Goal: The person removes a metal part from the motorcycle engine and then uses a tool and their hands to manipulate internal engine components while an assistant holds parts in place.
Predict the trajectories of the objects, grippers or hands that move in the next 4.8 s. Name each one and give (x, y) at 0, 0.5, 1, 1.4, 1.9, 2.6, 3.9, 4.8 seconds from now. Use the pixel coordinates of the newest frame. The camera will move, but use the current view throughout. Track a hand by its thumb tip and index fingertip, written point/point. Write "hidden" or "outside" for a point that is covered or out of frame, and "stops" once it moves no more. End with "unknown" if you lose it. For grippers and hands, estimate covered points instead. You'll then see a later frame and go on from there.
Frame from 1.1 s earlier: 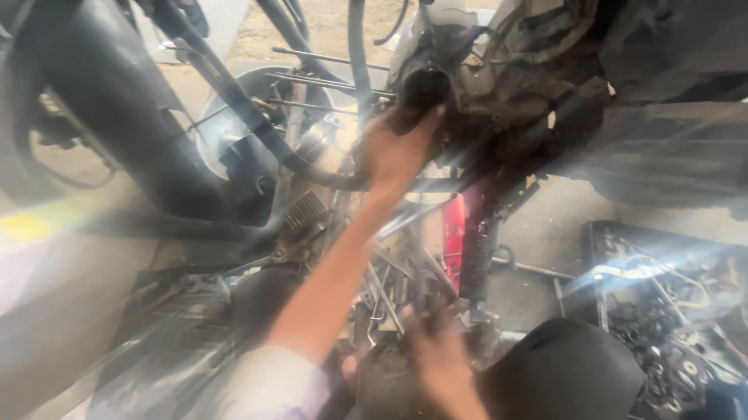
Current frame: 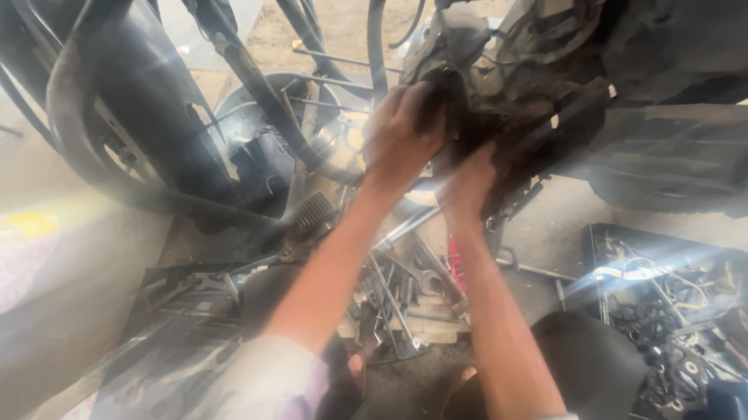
dark cylindrical metal engine part: (439, 91) (452, 93) (450, 91) (449, 91) (437, 103) (441, 98) (385, 168) (350, 191)
left hand: (438, 108)/(428, 85) (457, 103)/(444, 69) (458, 101)/(444, 62) (458, 105)/(443, 67) (442, 117)/(430, 89) (440, 113)/(429, 92) (403, 183)/(393, 166) (355, 208)/(350, 197)
right hand: (450, 149)/(476, 138) (446, 145)/(479, 136) (448, 145)/(482, 138) (447, 152)/(486, 142) (443, 150)/(480, 140) (446, 148)/(476, 138) (383, 221)/(403, 217) (470, 180)/(494, 172)

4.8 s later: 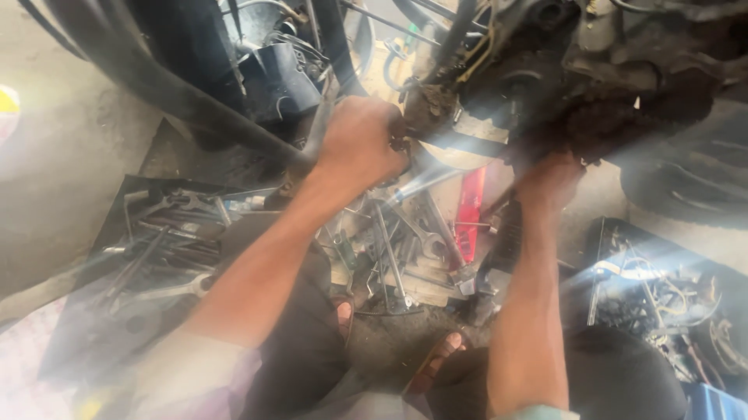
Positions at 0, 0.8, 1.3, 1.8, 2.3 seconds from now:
dark cylindrical metal engine part: (397, 131) (403, 146) (410, 221) (407, 208) (380, 205)
left hand: (398, 153)/(395, 139) (423, 175)/(408, 151) (415, 175)/(401, 171) (370, 160)/(367, 154) (357, 175)/(374, 186)
right hand: (518, 148)/(546, 145) (437, 187)/(405, 195) (426, 201)/(419, 191) (426, 197)/(414, 189) (392, 192)/(390, 183)

